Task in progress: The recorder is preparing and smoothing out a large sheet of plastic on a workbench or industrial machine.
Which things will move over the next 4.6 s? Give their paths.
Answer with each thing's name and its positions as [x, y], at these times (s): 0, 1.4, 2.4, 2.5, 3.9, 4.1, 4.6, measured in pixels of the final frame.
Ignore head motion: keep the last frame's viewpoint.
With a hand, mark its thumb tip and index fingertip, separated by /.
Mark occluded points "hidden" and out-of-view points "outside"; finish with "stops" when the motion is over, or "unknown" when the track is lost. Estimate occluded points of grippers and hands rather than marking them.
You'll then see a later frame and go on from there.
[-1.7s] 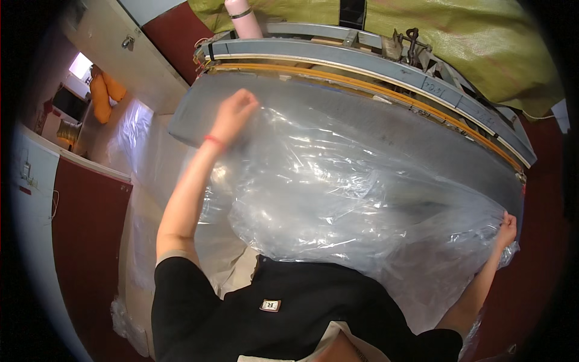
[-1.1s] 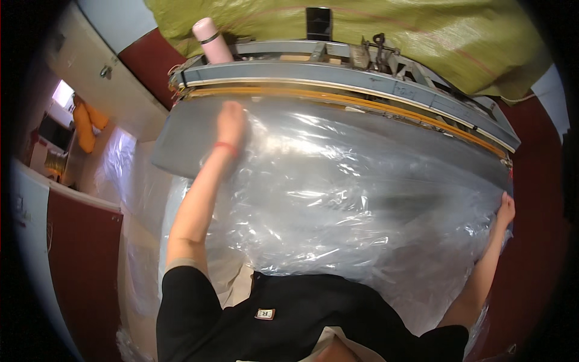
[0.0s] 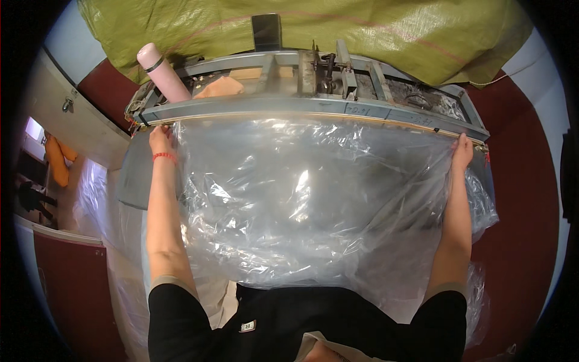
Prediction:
large clear plastic sheet: [312, 199] [301, 254] [285, 201] [286, 199] [262, 261] [249, 248] [247, 252]
left hand: [160, 126]/[164, 124] [244, 251]/[243, 228] [148, 152]/[126, 145] [151, 145]/[131, 134] [346, 281]/[345, 280] [322, 277]/[325, 261] [218, 247]/[216, 236]
right hand: [464, 136]/[462, 138] [347, 114]/[338, 101] [490, 190]/[492, 194] [493, 192]/[495, 194] [236, 62]/[270, 58] [201, 103]/[243, 91] [293, 108]/[334, 105]

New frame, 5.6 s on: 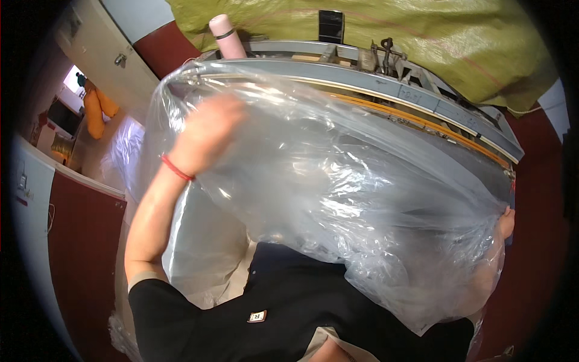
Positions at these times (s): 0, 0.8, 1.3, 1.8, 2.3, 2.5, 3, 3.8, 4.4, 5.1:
large clear plastic sheet: [335, 190] [341, 201] [348, 188] [362, 187] [354, 193] [346, 196] [340, 186] [366, 221] [362, 218] [356, 206]
left hand: [224, 123]/[233, 98] [273, 156]/[272, 135] [282, 130]/[277, 104] [246, 85]/[248, 92] [238, 83]/[238, 89] [230, 89]/[229, 94] [237, 97]/[235, 95] [232, 176]/[230, 160] [257, 163]/[256, 152] [257, 118]/[251, 117]
right hand: [510, 209]/[510, 214] [511, 211]/[510, 214] [531, 236]/[531, 228] [529, 199]/[526, 194] [497, 161]/[496, 164] [498, 162]/[499, 165] [441, 108]/[447, 102] [492, 203]/[493, 207] [495, 206]/[495, 211] [498, 206]/[497, 212]

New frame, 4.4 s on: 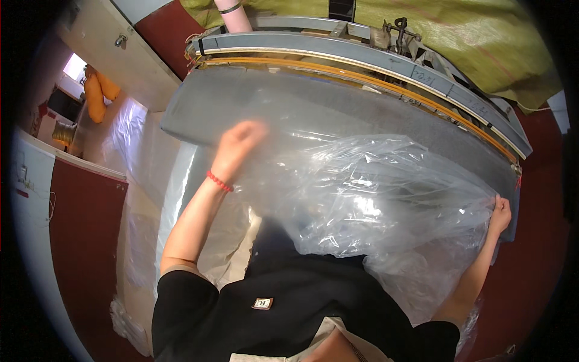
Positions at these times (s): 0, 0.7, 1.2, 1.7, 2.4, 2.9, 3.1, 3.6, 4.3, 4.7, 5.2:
large clear plastic sheet: [366, 199] [361, 187] [355, 172] [355, 172] [384, 185] [412, 207] [439, 246] [435, 299] hidden hidden hidden
large clear plastic sheet: hidden hidden hidden hidden hidden hidden hidden hidden [182, 198] [176, 208] [281, 219]
left hand: [262, 136]/[261, 126] [261, 93]/[256, 92] [239, 61]/[239, 66] [236, 62]/[233, 62] [270, 182]/[269, 179] [392, 229]/[401, 218] [388, 241]/[400, 235] [255, 165]/[259, 164] [159, 205]/[160, 205] [187, 183]/[185, 181] [319, 171]/[315, 161]
right hand: [500, 196]/[500, 201] [502, 196]/[501, 202] [499, 146]/[496, 149] [502, 150]/[504, 153] [482, 211]/[484, 208] [468, 309]/[470, 308] outside [455, 331]/[456, 332] [387, 224]/[388, 211] [298, 205]/[285, 182] [396, 252]/[400, 247]

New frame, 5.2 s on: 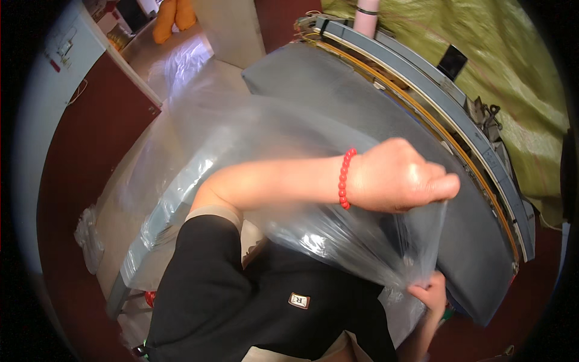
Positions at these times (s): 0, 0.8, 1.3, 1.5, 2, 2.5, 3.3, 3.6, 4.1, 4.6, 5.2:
large clear plastic sheet: [317, 217] [365, 166] [363, 182] [396, 210] [390, 208] [352, 179] [351, 158] stops
large clear plastic sheet: hidden hidden hidden hidden hidden hidden [187, 205] [176, 197] [190, 178] [210, 159] [406, 196]
left hand: [432, 196]/[438, 188] outside [333, 81]/[332, 71] [339, 83]/[334, 69] [290, 63]/[288, 51] [267, 68]/[263, 59] [139, 244]/[141, 245] [112, 206]/[111, 206] [146, 146]/[147, 137] [399, 149]/[429, 133] outside
right hand: [410, 290]/[414, 287] [488, 284]/[489, 286] [469, 279]/[472, 277] [511, 297]/[511, 300] [485, 285]/[493, 285] [488, 260]/[496, 257] [502, 226]/[514, 220] [495, 216]/[507, 206] [461, 182]/[465, 168] [350, 202]/[349, 179] [468, 280]/[470, 278]

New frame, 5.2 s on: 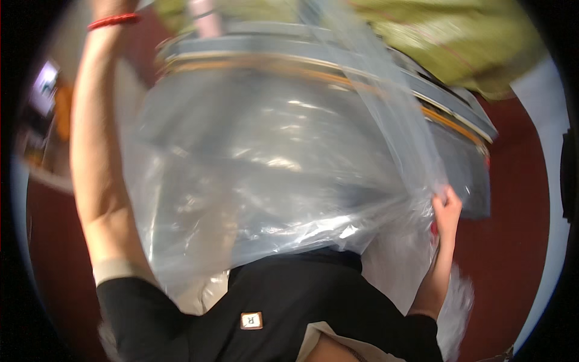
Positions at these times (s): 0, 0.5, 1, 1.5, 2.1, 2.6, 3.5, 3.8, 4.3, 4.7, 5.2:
large clear plastic sheet: [299, 136] [299, 136] [299, 136] [402, 175] [396, 171] [306, 131] [298, 152] [383, 125] [353, 143] [353, 142] [342, 114]
large clear plastic sheet: [289, 167] [389, 175] [377, 172] [383, 169] [369, 169] [289, 156] [295, 165] [357, 143] [346, 146] [344, 149] [328, 140]
left hand: outside [277, 47]/[269, 52] [245, 99]/[242, 102] [242, 98]/[240, 101] [242, 112]/[245, 112] [152, 67]/[156, 68] [210, 88]/[207, 87] [166, 53]/[172, 54] [175, 69]/[177, 73] [173, 69]/[174, 71] [173, 77]/[177, 76]
right hand: [438, 196]/[438, 193] [507, 207]/[507, 205] [472, 194]/[470, 205] [473, 187]/[476, 196] [470, 178]/[472, 180] [490, 200]/[491, 201] [499, 215]/[499, 218] [507, 185]/[509, 186] [481, 147]/[485, 149] [489, 155]/[489, 156] [495, 165]/[494, 164]

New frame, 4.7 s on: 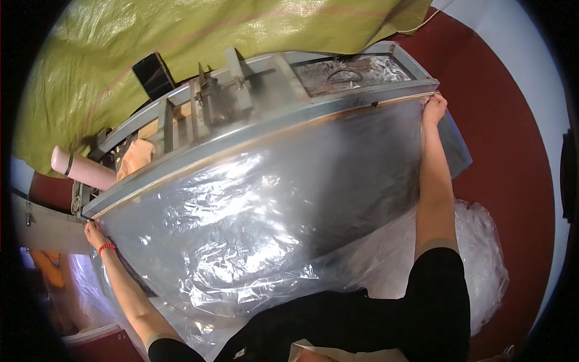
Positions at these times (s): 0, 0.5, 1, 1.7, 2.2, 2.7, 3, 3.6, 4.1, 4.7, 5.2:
large clear plastic sheet: [267, 226] [251, 236] [222, 293] [275, 282] [280, 265] [314, 235] [316, 235] [293, 251] [263, 255] [268, 246] [278, 228]
large clear plastic sheet: [267, 222] [240, 244] [208, 309] [264, 294] [277, 268] [327, 236] [330, 236] [300, 257] [257, 262] [261, 251] [279, 230]
left hand: [90, 219]/[91, 219] [92, 245]/[93, 242] [109, 310]/[107, 307] [153, 307]/[153, 303] [114, 240]/[104, 233] [155, 181]/[156, 178] [412, 202]/[408, 196] [215, 325]/[221, 310] [172, 285]/[156, 267] [143, 231]/[138, 228] [105, 219]/[108, 222]
right hand: [434, 95]/[435, 95] [449, 108]/[447, 106] [184, 244]/[162, 215] [486, 148]/[483, 145] [461, 138]/[463, 143] [454, 136]/[457, 140] [453, 135]/[456, 138] [453, 133]/[456, 136] [454, 131]/[458, 133] [471, 133]/[464, 134] [433, 102]/[433, 103]

